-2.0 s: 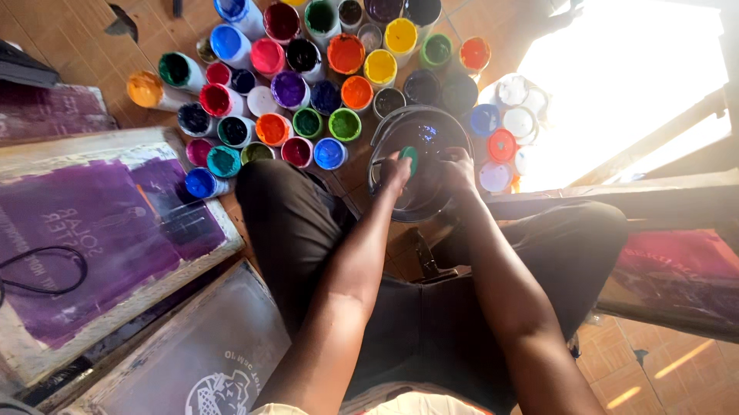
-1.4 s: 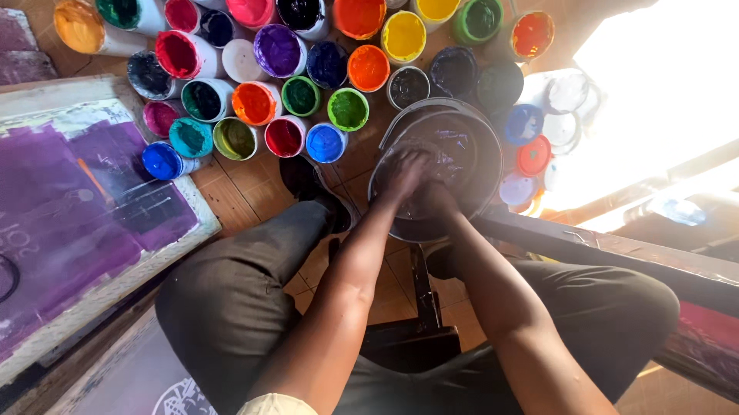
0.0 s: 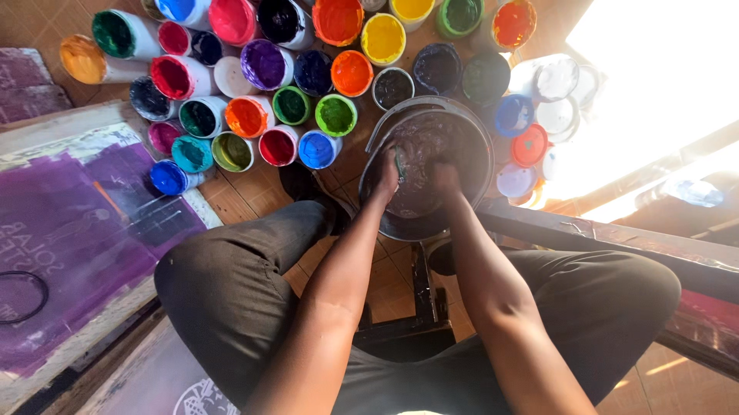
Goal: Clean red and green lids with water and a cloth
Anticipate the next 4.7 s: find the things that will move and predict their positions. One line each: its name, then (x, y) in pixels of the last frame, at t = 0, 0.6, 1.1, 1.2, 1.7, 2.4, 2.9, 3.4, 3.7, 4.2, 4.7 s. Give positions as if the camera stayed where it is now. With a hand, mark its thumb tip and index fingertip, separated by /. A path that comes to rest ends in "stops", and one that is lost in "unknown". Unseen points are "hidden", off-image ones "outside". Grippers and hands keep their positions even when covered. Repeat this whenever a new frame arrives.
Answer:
green plastic lid: (400, 167) (405, 169) (410, 171) (409, 169) (408, 185) (399, 193) (417, 181) (424, 184) (419, 186) (413, 193) (403, 198)
wet grey cloth: hidden (408, 153) (419, 162) (418, 166) (413, 240) hidden hidden hidden hidden hidden hidden
left hand: (395, 146)/(395, 139) (396, 136)/(406, 137) (407, 147)/(424, 144) (405, 152)/(424, 148) (419, 169)/(424, 184) (395, 178)/(411, 165) (412, 166)/(422, 145) (411, 174)/(429, 150) (406, 172)/(433, 156) (399, 171)/(415, 177) (389, 167)/(421, 190)
right hand: (435, 177)/(437, 180) (396, 188)/(392, 160) (404, 201)/(416, 163) (407, 205)/(409, 169) (412, 273)/(390, 247) (399, 252)/(404, 227) (412, 215)/(414, 199) (414, 202)/(410, 193) (403, 212)/(398, 201) (413, 219)/(408, 203) (411, 213)/(403, 202)

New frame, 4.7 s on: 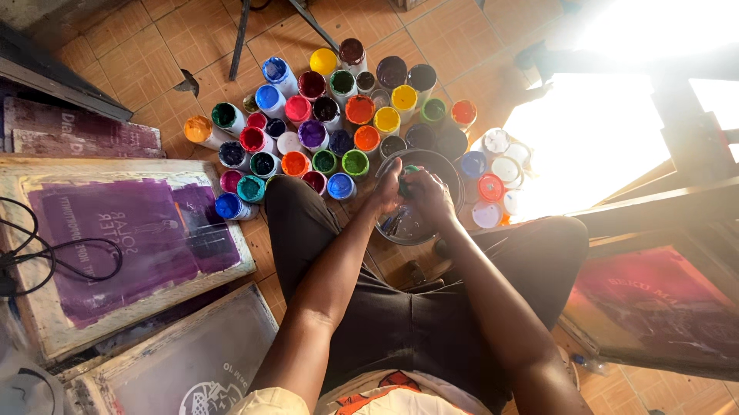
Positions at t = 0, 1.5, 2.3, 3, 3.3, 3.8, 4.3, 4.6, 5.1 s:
green plastic lid: (408, 178) (412, 183) (415, 181) (418, 178) (414, 178) (408, 178) (406, 192) (399, 198) (416, 199)
left hand: (399, 153)/(419, 174) (404, 164)/(423, 175) (407, 161)/(418, 159) (413, 162)/(425, 157) (416, 164)/(428, 160) (396, 161)/(410, 159) (407, 181)/(398, 187) (412, 194)/(391, 193) (415, 207)/(412, 188)
right hand: (413, 187)/(408, 178) (413, 207)/(404, 197) (433, 185)/(445, 162) (422, 184)/(421, 180) (419, 177)/(421, 171) (430, 176)/(433, 173) (444, 174)/(439, 182) (425, 191)/(433, 194) (419, 218)/(427, 218)

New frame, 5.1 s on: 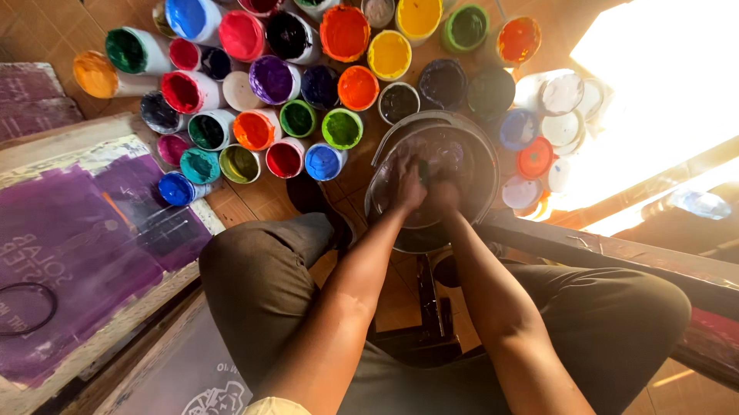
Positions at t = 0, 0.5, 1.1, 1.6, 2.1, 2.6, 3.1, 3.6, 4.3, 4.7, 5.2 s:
green plastic lid: (423, 171) hidden hidden (417, 174) (420, 182) (424, 186) hidden hidden (439, 196) (435, 194) (478, 177)
left hand: (422, 182)/(418, 154) (404, 172)/(403, 168) (410, 176)/(397, 151) (422, 177)/(420, 167) (418, 172)/(413, 167) (410, 176)/(428, 190) (408, 172)/(403, 174) (416, 176)/(406, 164) (439, 183)/(428, 173) (431, 173)/(423, 168) (426, 168)/(423, 162)
right hand: (426, 179)/(436, 176) (440, 168)/(444, 163) (450, 170)/(445, 165) (461, 170)/(450, 176) (450, 174)/(445, 175) (428, 198)/(432, 179) (445, 182)/(453, 175) (453, 181)/(453, 187) (455, 185)/(458, 182) (438, 213)/(437, 181) (486, 182)/(489, 173)

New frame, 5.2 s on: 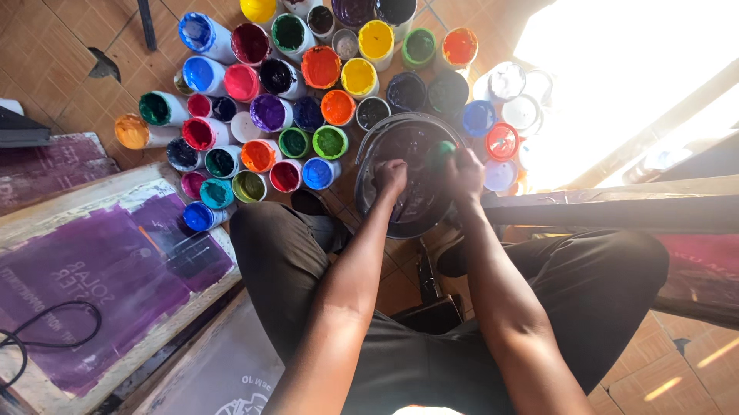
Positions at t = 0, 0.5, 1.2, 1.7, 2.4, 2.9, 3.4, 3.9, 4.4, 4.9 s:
green plastic lid: (441, 156) (451, 153) (423, 166) (420, 193) (425, 234) (421, 232) (429, 229) (423, 218) (424, 217) (443, 207)
left hand: (404, 166)/(402, 162) (424, 153)/(425, 152) (409, 158)/(409, 157) (401, 180)/(398, 184) (397, 222)/(399, 216) (393, 218)/(394, 219) (406, 230)/(403, 218) (395, 218)/(393, 221) (390, 203)/(393, 198) (391, 196)/(385, 196)
right hand: (448, 158)/(451, 151) (458, 151)/(465, 140) (427, 159)/(429, 146) (420, 184)/(418, 168) (433, 231)/(438, 206) (426, 228)/(429, 205) (438, 222)/(439, 201) (424, 211)/(425, 191) (430, 209)/(431, 192) (455, 204)/(457, 185)

